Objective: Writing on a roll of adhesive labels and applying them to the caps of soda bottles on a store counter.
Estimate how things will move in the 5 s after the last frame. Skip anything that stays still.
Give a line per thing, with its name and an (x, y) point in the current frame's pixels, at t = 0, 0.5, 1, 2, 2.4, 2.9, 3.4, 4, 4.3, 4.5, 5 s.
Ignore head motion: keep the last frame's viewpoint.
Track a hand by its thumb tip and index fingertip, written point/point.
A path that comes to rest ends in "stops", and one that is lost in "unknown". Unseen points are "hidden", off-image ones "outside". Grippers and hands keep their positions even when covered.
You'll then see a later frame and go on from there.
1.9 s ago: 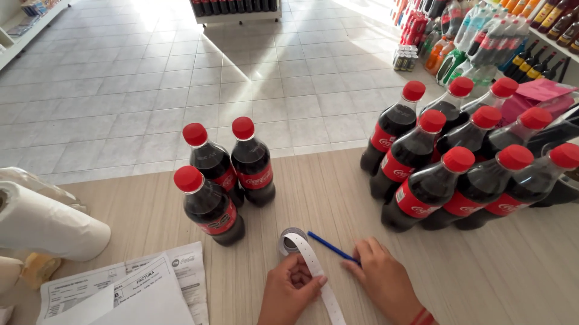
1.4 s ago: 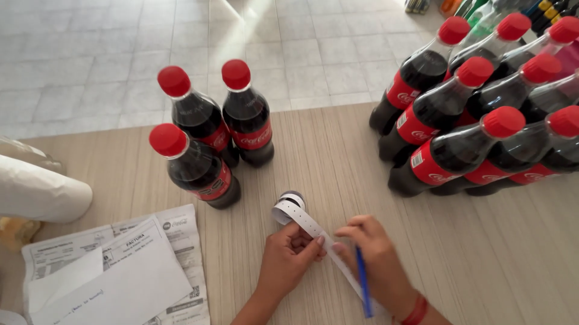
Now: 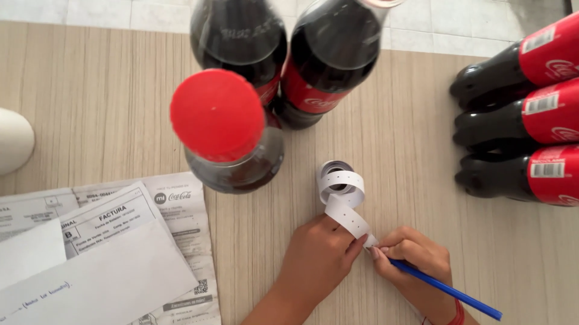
blue pen: (441, 285) (442, 286) (445, 286) (446, 286) (446, 285) (465, 283) (370, 223) (347, 260) stops
roll of white adhesive labels: (339, 183) (340, 183) (340, 183) (340, 184) (340, 183) (338, 178) (336, 176) (335, 179) (336, 177) (339, 163) (339, 163)
Coca-Cola bottle with red cap: (231, 144) (231, 144) (231, 144) (231, 144) (231, 144) (231, 144) (231, 144) (231, 144) (231, 144) (231, 144) (261, 172)
small white adhesive label: hidden hidden hidden hidden hidden (371, 243) (372, 246) (381, 263) (423, 261) (400, 270) (339, 244)
left hand: (362, 235)/(351, 238) (360, 235)/(349, 239) (359, 234)/(349, 241) (362, 233)/(349, 241) (362, 234)/(350, 240) (363, 233)/(355, 233) (366, 232)/(346, 242) (378, 247)/(369, 239) (376, 246)/(350, 246) (332, 266)/(305, 271) (288, 212)/(214, 164)
right hand: (370, 249)/(392, 263) (369, 251)/(387, 261) (370, 248)/(389, 259) (372, 247)/(391, 260) (375, 244)/(395, 260) (391, 237)/(405, 256) (382, 253)/(392, 238) (386, 271)/(390, 270) (422, 265)/(434, 268) (397, 275)/(409, 275) (344, 255)/(348, 245)

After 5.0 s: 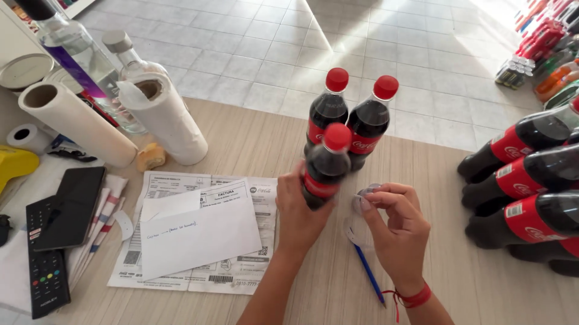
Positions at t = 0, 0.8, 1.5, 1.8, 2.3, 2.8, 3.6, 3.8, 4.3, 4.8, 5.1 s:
blue pen: (367, 269) (367, 269) (367, 269) (367, 269) (367, 269) (367, 269) (451, 267) (457, 297) (441, 319) outside (497, 267)
roll of white adhesive labels: (364, 204) (364, 204) (364, 204) (364, 204) (364, 204) (364, 204) (377, 187) (379, 193) (376, 199) stops
Coca-Cola bottle with red cap: (325, 172) (337, 183) (332, 188) (433, 164) (481, 131) (475, 138) stops
small white adhesive label: (361, 197) (338, 207) hidden hidden hidden hidden hidden hidden hidden hidden hidden
left hand: (335, 199)/(304, 162) (343, 209)/(320, 182) (346, 215)/(323, 187) (456, 206)/(432, 174) (469, 170)/(457, 140) (475, 168)/(456, 156) (394, 226)/(395, 231) (414, 244)/(412, 245) (409, 249)/(408, 240) (392, 243)/(392, 239) (392, 245)/(391, 238)
right hand: (363, 204)/(365, 198) (338, 205)/(348, 203) (417, 216)/(419, 224) (418, 223)/(420, 232) (415, 228)/(419, 235) (419, 227)/(420, 230) (466, 287)/(460, 287) (425, 272)/(429, 262) (414, 286)/(425, 298) (437, 310)/(453, 317) (469, 242)/(439, 255)

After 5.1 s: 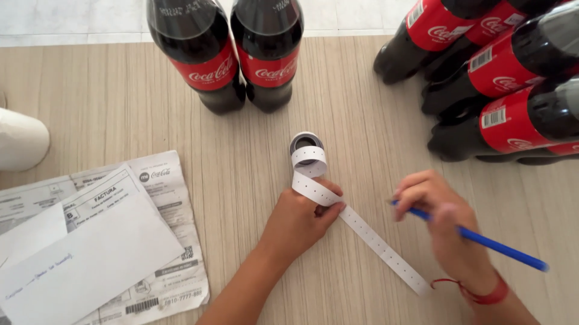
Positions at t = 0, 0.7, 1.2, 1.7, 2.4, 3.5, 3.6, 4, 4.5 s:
blue pen: (470, 236) (405, 242) (403, 243) (406, 244) (407, 242) (408, 237) (408, 237) (434, 217) (336, 187)
right hand: (433, 207)/(396, 215) (347, 218)/(359, 222) (343, 222)/(357, 224) (345, 222)/(359, 226) (347, 218)/(363, 225) (349, 212)/(365, 222) (350, 212)/(366, 222) (375, 201)/(382, 216) (346, 219)/(353, 208)

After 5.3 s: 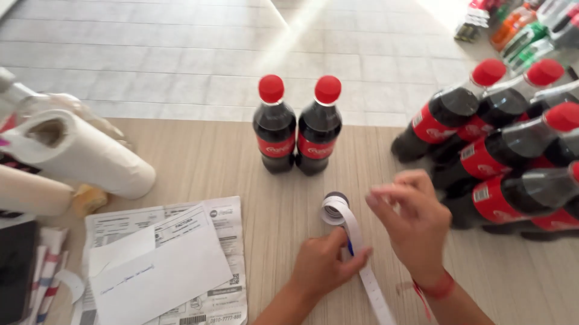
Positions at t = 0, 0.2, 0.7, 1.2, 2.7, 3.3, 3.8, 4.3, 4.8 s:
blue pen: (350, 248) (350, 248) (350, 248) (350, 248) (350, 248) (350, 248) (364, 282) outside outside
roll of white adhesive labels: (336, 209) (340, 204) (340, 204) (340, 204) (340, 204) (340, 204) (332, 217) (324, 232) (341, 220)
Coca-Cola bottle with red cap: (318, 131) (318, 131) (332, 127) (332, 126) (462, 157) (451, 155) stops
Coca-Cola bottle with red cap: (275, 130) (275, 130) (275, 130) (275, 130) (275, 130) (288, 135) (371, 149) stops
small white adhesive label: (373, 192) (342, 159) (337, 146) (330, 146) hidden hidden hidden hidden hidden
left hand: (363, 248)/(338, 252) (307, 212)/(309, 212) (307, 115)/(334, 75) (317, 105)/(337, 82) (509, 156)/(497, 109) (314, 151)/(281, 124) (374, 193)/(334, 165) (372, 273)/(347, 250) (372, 258)/(361, 250)
right hand: (369, 197)/(374, 192) (346, 163)/(351, 158) (334, 147)/(341, 141) (332, 140)/(368, 132) (342, 211)/(348, 216) (360, 230)/(357, 238) (371, 301)/(386, 301) (401, 297)/(402, 279) (393, 288)/(401, 294)

